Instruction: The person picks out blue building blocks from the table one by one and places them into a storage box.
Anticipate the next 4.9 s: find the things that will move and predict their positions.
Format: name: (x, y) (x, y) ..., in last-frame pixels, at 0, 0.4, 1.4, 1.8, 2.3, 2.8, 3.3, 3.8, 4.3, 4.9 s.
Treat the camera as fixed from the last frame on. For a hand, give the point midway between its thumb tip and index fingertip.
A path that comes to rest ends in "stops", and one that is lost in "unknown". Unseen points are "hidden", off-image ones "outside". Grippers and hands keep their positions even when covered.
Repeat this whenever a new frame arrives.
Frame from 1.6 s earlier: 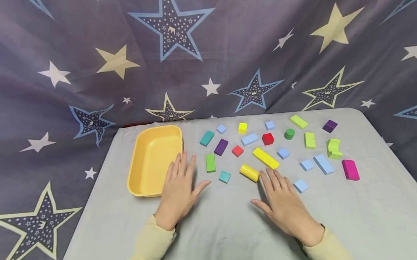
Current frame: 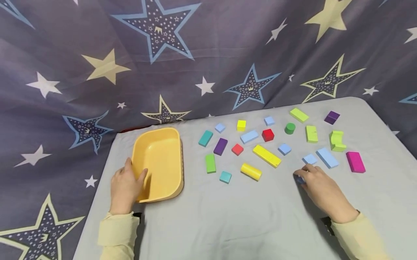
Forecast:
small light blue square block: (300, 179) (302, 177) (285, 164) (261, 155) (234, 156) (224, 156) (215, 157) (205, 159) (191, 164) (181, 167)
right hand: (291, 179) (294, 179) (276, 164) (253, 157) (226, 158) (217, 158) (209, 158) (199, 160) (187, 165) (178, 166)

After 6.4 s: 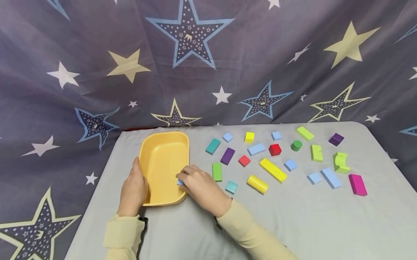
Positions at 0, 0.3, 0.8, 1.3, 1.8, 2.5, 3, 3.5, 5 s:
right hand: (174, 180) (172, 180) (171, 180) (168, 181) (170, 183) (174, 182) (170, 182) (170, 183) (164, 187)

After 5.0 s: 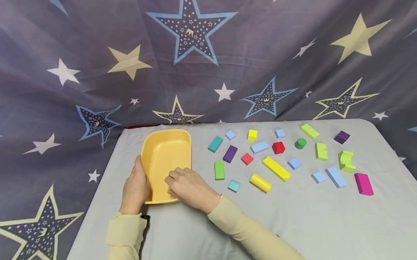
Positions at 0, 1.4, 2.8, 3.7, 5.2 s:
right hand: (166, 186) (183, 171) (220, 156) (236, 152) (251, 150)

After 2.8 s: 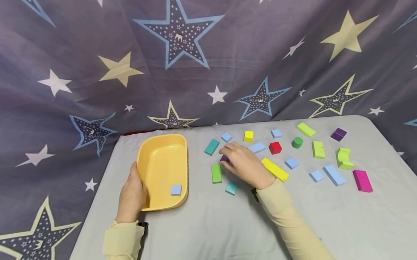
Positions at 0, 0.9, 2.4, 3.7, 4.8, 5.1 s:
right hand: (215, 159) (232, 154) (247, 151) (248, 150) (247, 146) (247, 145)

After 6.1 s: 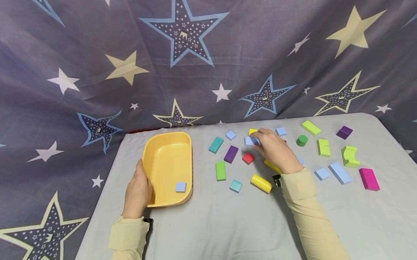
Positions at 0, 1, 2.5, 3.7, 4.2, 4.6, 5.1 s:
light blue rectangular block: (252, 141) (242, 141) (226, 146) (212, 149) (209, 150) (203, 152) (200, 153)
right hand: (246, 142) (235, 144) (220, 147) (205, 149) (203, 151) (198, 152) (195, 154)

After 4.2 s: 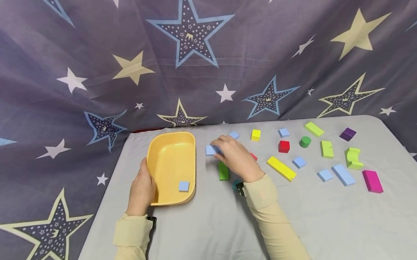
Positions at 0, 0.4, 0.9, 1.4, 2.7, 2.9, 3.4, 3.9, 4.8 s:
light blue rectangular block: (212, 150) (207, 152) (204, 153) (199, 156) (190, 161) (188, 162) (186, 164) (183, 167) (179, 170)
right hand: (207, 151) (201, 152) (199, 154) (194, 156) (186, 160) (185, 162) (183, 163) (181, 166) (176, 168)

